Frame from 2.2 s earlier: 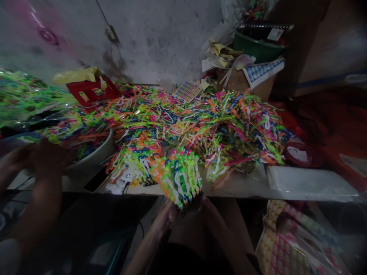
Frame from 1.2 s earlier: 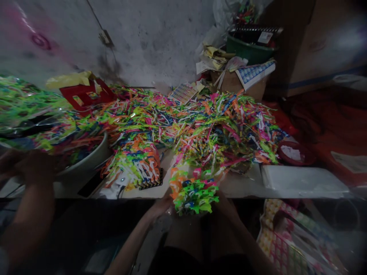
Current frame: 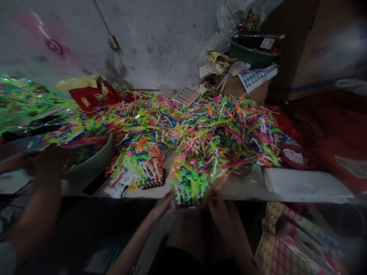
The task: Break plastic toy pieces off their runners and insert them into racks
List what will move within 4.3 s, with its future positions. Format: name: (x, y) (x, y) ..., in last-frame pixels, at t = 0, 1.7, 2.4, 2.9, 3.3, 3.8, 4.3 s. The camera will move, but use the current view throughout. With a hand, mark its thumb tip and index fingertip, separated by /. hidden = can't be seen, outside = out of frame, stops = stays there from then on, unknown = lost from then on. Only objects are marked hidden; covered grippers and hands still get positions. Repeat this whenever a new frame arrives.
rack of mostly green toy glasses: (190, 185) (189, 183) (184, 186) (183, 189) (182, 189) (181, 188) (182, 186)
clear plastic bag: (188, 208) (187, 206) (182, 211) (182, 212) (181, 210) (181, 206) (182, 202)
left hand: (176, 191)/(179, 193) (166, 195)/(170, 197) (170, 204)/(171, 206) (167, 201)/(167, 202) (165, 193)/(164, 194) (163, 190)/(169, 187) (165, 182)/(167, 184)
right hand: (209, 197)/(209, 191) (208, 195)/(206, 196) (199, 204)/(198, 208) (205, 204)/(205, 208) (204, 196)/(204, 196) (205, 190)/(201, 188) (203, 174)/(200, 176)

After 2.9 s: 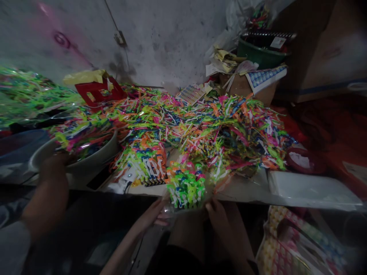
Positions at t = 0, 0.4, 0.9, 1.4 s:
clear plastic bag: (185, 211) (184, 209) (184, 205) (185, 201)
left hand: (170, 199)/(170, 200) (169, 191)/(168, 192) (167, 188)/(172, 185) (169, 180)/(171, 182)
right hand: (208, 204)/(208, 208) (208, 196)/(208, 197) (208, 191)/(205, 188) (206, 174)/(203, 176)

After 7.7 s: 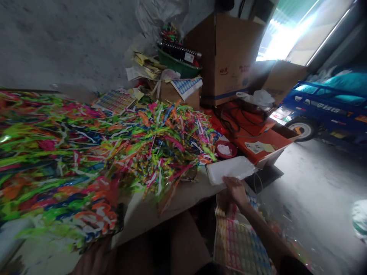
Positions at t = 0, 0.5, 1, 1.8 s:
clear plastic bag: (229, 170) (229, 170) (227, 144) (172, 231)
right hand: (229, 185)/(222, 179) (235, 169)/(232, 169) (251, 148)/(250, 149) (212, 184)/(211, 173)

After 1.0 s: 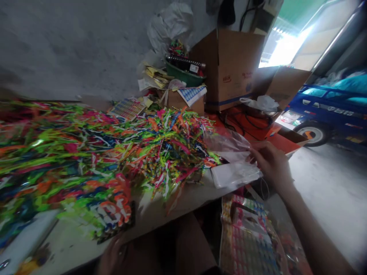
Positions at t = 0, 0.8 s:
clear plastic bag: (229, 147) (178, 224)
left hand: (126, 240)/(131, 233) (167, 229)/(154, 235)
right hand: (250, 150)/(250, 151) (214, 182)/(214, 173)

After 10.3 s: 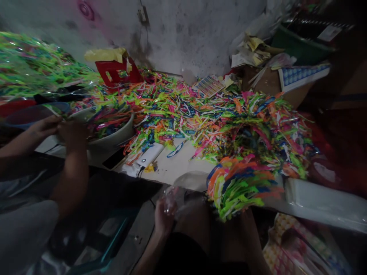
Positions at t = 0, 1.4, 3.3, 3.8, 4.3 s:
rack of multicolored toy glasses: hidden (210, 178) (197, 170) (198, 169) (201, 163)
clear plastic bag: hidden (211, 205) (204, 188) (198, 182) (192, 175)

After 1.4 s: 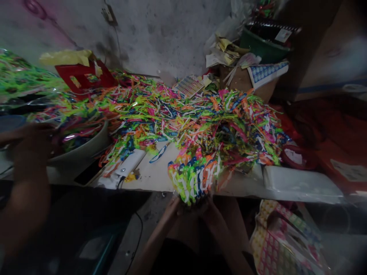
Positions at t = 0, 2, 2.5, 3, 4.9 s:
rack of multicolored toy glasses: (194, 178) (179, 172) (181, 170) (183, 165) hidden
clear plastic bag: (192, 205) (182, 190) (177, 184) (169, 178) hidden
left hand: (183, 195)/(182, 205) (166, 172)/(172, 170) (162, 169)/(170, 170) (161, 161)/(167, 163) unknown
right hand: (208, 198)/(200, 195) (200, 168)/(196, 165) (196, 162)/(191, 160) (197, 164)/(192, 157) unknown

